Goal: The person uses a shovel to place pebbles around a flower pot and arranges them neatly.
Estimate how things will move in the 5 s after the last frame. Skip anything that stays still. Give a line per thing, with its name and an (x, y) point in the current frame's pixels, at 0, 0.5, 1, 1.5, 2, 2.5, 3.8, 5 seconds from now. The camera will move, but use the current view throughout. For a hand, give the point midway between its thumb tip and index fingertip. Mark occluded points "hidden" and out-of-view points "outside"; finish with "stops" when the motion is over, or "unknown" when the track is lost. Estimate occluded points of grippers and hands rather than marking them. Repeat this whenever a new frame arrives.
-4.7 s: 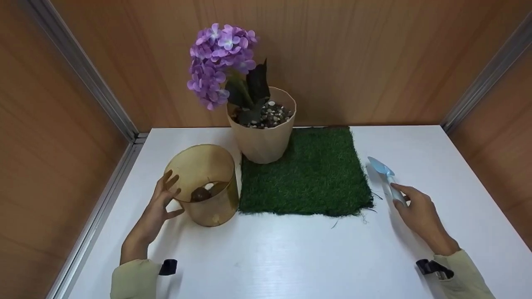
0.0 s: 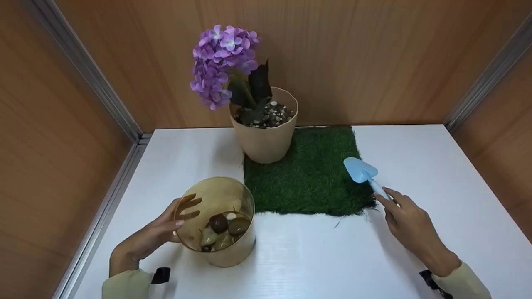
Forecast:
translucent amber plastic pot: hidden hidden (225, 226) (242, 227) (256, 226) (270, 223) hidden (283, 221)
small black oval pebble: hidden hidden (214, 254) (227, 253) (238, 251) (250, 248) hidden hidden

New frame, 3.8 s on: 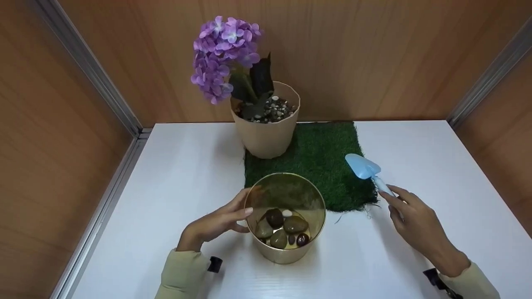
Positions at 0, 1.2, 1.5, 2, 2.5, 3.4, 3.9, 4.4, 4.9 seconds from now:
translucent amber plastic pot: hidden (284, 217) (286, 217) (291, 217) (291, 217) (291, 216) (291, 217) (298, 217) (305, 217)
small light blue shovel: (373, 176) (371, 177) (370, 179) (368, 182) (365, 189) (381, 191) (386, 191) (398, 181) (376, 184)
right hand: (382, 200) (379, 199) (377, 198) (378, 197) (380, 198) (400, 191) (407, 181) (426, 172) (402, 178)

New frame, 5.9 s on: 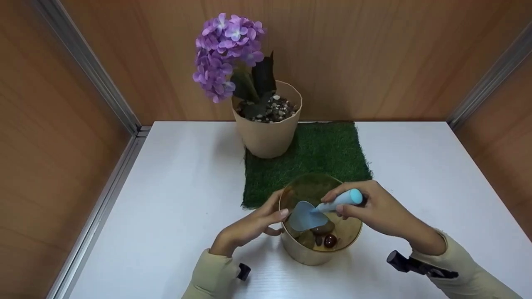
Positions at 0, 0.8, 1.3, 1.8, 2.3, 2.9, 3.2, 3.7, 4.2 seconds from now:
small light blue shovel: (322, 208) (315, 226) (312, 227) (311, 227) (315, 227) (325, 223) (328, 221) (332, 217) (335, 214)
right hand: (327, 205) (309, 226) (302, 228) (299, 228) (305, 226) (325, 210) (333, 203) (341, 199) (347, 195)

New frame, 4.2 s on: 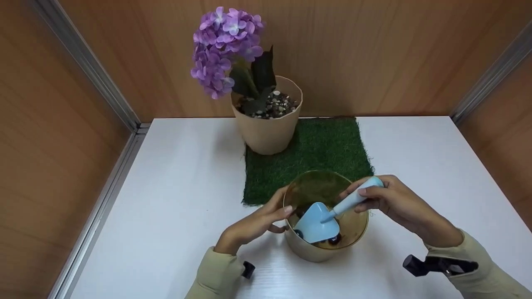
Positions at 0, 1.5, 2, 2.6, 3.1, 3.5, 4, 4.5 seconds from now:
small light blue shovel: (336, 211) (342, 205) (343, 201) (348, 192) (363, 168) (367, 148) (348, 149) (339, 144)
small black oval pebble: (299, 233) (300, 217) (303, 210) (323, 199) (339, 175) (344, 150) (330, 150) (323, 146)
right hand: (348, 191) (362, 188) (367, 183) (372, 175) (387, 154) (394, 138) (365, 138) (352, 134)

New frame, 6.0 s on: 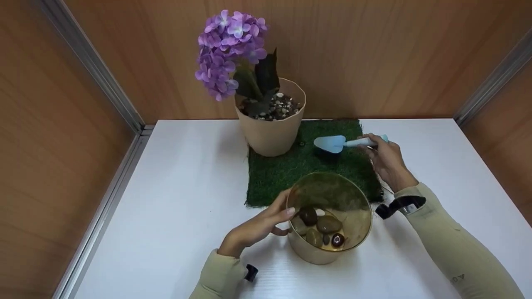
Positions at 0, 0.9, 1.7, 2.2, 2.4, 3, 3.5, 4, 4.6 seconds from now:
small light blue shovel: (349, 144) (383, 162) (340, 204) (328, 219) (325, 222) (321, 232) stops
right hand: (364, 134) (410, 146) (350, 193) (325, 216) (321, 221) (314, 234) (317, 232) (318, 229) (319, 225)

